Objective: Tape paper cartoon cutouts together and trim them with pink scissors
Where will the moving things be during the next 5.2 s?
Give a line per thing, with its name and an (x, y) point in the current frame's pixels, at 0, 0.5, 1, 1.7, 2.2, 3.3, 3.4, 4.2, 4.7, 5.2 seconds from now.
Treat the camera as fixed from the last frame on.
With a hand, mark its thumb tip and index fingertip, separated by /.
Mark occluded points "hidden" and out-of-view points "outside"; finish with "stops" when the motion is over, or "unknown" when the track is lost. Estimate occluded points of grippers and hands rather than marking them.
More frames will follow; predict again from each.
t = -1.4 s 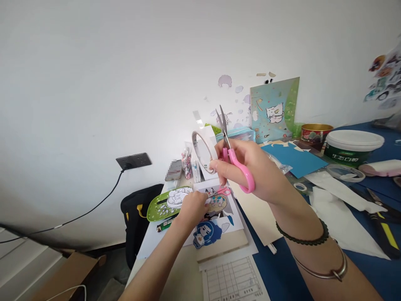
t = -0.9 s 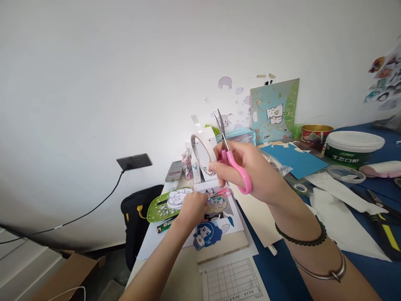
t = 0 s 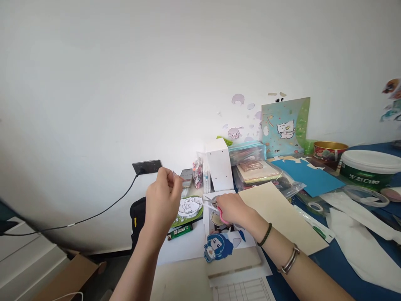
large pink-handled scissors: (217, 207) (225, 199) (239, 187) (225, 206) (218, 213) stops
thin white tape roll: (215, 206) (219, 205) (224, 206) (205, 183) (210, 187) (209, 192) (209, 190) (221, 193) (213, 208) (218, 203)
small white-lilac cartoon cutout: hidden hidden hidden hidden hidden hidden hidden (186, 172) (193, 182) (195, 185)
left hand: (176, 176)/(174, 185) (190, 181)/(185, 181) (216, 215)/(224, 204) (200, 192)/(205, 183) (204, 190)/(199, 177) (190, 175)/(206, 175) (190, 176)/(204, 173) (182, 173)/(191, 168) (198, 187)/(182, 177) (194, 184)/(193, 190)
right hand: (219, 213)/(220, 207) (227, 205)/(228, 199) (245, 196)/(244, 194) (223, 207)/(223, 201) (224, 179)/(220, 173) (223, 194)/(226, 195) (221, 190)/(228, 190) (224, 170)/(222, 171) (207, 183)/(215, 186) (212, 180)/(210, 189)

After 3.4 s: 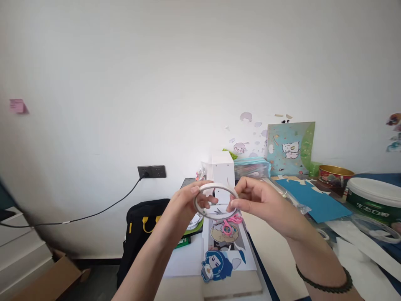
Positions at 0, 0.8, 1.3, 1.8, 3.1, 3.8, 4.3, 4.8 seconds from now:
thin white tape roll: (217, 201) (229, 205) (220, 219) (225, 215) (219, 235) stops
small white-lilac cartoon cutout: hidden (197, 180) (205, 191) (206, 194) (209, 198) (208, 197) (205, 195) (207, 199)
left hand: (202, 185)/(214, 184) (194, 182)/(202, 177) (209, 196)/(195, 185) (205, 193)/(203, 199) (207, 195)/(205, 204) (211, 196)/(209, 196) (205, 192)/(206, 198) (209, 195)/(209, 201)
right hand: (230, 202)/(236, 203) (235, 183)/(233, 184) (218, 194)/(224, 198) (223, 191)/(219, 200) (213, 198)/(212, 213) (212, 200)/(211, 214) (209, 201)/(205, 207) (208, 198)/(206, 213)

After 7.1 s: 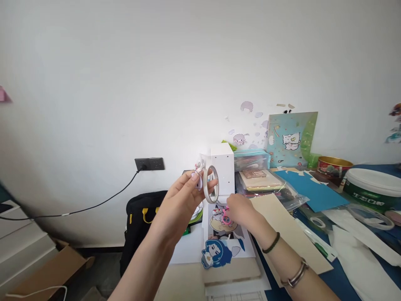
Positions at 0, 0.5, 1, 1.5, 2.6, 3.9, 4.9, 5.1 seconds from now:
large pink-handled scissors: (224, 215) (225, 205) (263, 188) (258, 219) (255, 225) (246, 215) (225, 214) (223, 213)
thin white tape roll: (211, 184) (214, 183) (215, 189) (215, 202) (215, 219) (224, 207) (203, 212) (203, 212)
small white-lilac cartoon cutout: (197, 178) (206, 186) (207, 192) (205, 194) (212, 200) (209, 188) (189, 190) (187, 190)
left hand: (201, 173)/(204, 177) (213, 185)/(215, 189) (213, 192)/(215, 198) (209, 193)/(212, 195) (218, 202)/(220, 205) (217, 187)/(221, 197) (198, 184)/(190, 196) (195, 181)/(189, 196)
right hand: (226, 206)/(228, 206) (224, 209)/(227, 205) (271, 220)/(250, 192) (253, 253)/(236, 246) (254, 254)/(230, 254) (247, 278)/(222, 200) (223, 211)/(226, 207) (221, 214)/(224, 211)

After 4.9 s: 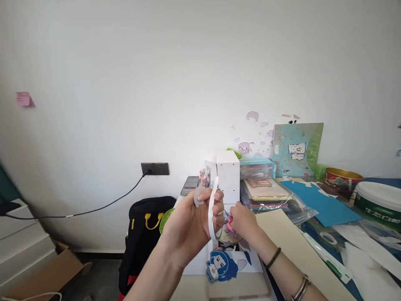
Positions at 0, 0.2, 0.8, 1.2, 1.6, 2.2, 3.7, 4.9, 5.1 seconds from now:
thin white tape roll: (214, 219) (213, 219) (220, 212) (223, 207) (236, 179) (244, 252) (245, 267) outside outside
small white-lilac cartoon cutout: (200, 196) (198, 197) (206, 201) (213, 201) (209, 203) (211, 249) (222, 267) (220, 261) (220, 262)
left hand: (208, 190)/(201, 203) (205, 188)/(200, 202) (211, 196)/(214, 208) (217, 205)/(222, 216) (216, 201)/(229, 210) (219, 248)/(218, 263) (228, 267)/(226, 284) (222, 257)/(214, 287) (222, 259)/(215, 289)
right hand: (229, 220)/(231, 216) (226, 223)/(229, 220) (228, 189)/(233, 198) (225, 189)/(224, 188) (247, 178)/(248, 179) (246, 233)/(249, 240) (242, 253)/(245, 263) (225, 269)/(236, 291) (225, 268)/(236, 290)

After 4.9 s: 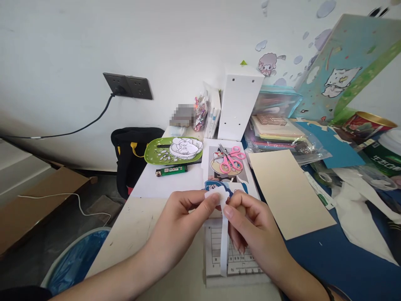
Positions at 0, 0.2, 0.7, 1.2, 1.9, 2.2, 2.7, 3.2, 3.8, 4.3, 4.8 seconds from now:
thin white tape roll: (225, 245) (228, 246) (231, 246) (235, 247) (244, 200) (243, 198) (244, 204) (254, 224) (235, 200) (229, 210) (189, 229)
small white-lilac cartoon cutout: (216, 197) (216, 198) (218, 200) (223, 204) (217, 219) (219, 219) (219, 218) (221, 220) (211, 206) (213, 210) (191, 199)
left hand: (221, 194)/(207, 223) (220, 196)/(209, 225) (222, 199)/(209, 227) (225, 214)/(239, 214) (221, 197)/(227, 224) (228, 216)/(227, 232) (229, 220)/(230, 229) (233, 222)/(231, 234) (223, 206)/(221, 218) (218, 204)/(227, 212) (201, 196)/(210, 206)
right hand: (223, 206)/(233, 224) (223, 205)/(234, 223) (224, 203)/(236, 223) (230, 206)/(242, 227) (234, 221)/(229, 217) (232, 219)/(231, 215) (229, 221)/(230, 216) (238, 214)/(234, 207) (240, 201)/(231, 198) (242, 196)/(230, 180) (227, 165)/(228, 164)

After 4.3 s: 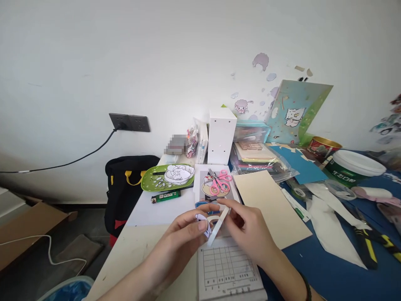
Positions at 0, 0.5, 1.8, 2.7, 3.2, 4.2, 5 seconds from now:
large pink-handled scissors: (217, 181) (217, 183) (228, 231) (226, 237) (223, 239) (223, 238) (238, 208)
thin white tape roll: (217, 226) (185, 239) (193, 213) (199, 213) (198, 220) (198, 219) (211, 210)
small white-lilac cartoon cutout: (203, 224) (186, 216) (183, 210) (191, 216) (190, 217) (191, 216) (197, 217)
left hand: (207, 219)/(213, 225) (193, 212)/(200, 219) (186, 212)/(193, 218) (196, 215)/(201, 223) (195, 215)/(199, 225) (197, 214)/(201, 222) (205, 216)/(207, 224)
right hand: (228, 214)/(218, 201) (217, 187)/(218, 187) (226, 272)/(212, 260) (227, 277)/(208, 266) (221, 275)/(206, 265) (224, 273)/(206, 267) (240, 232)/(217, 223)

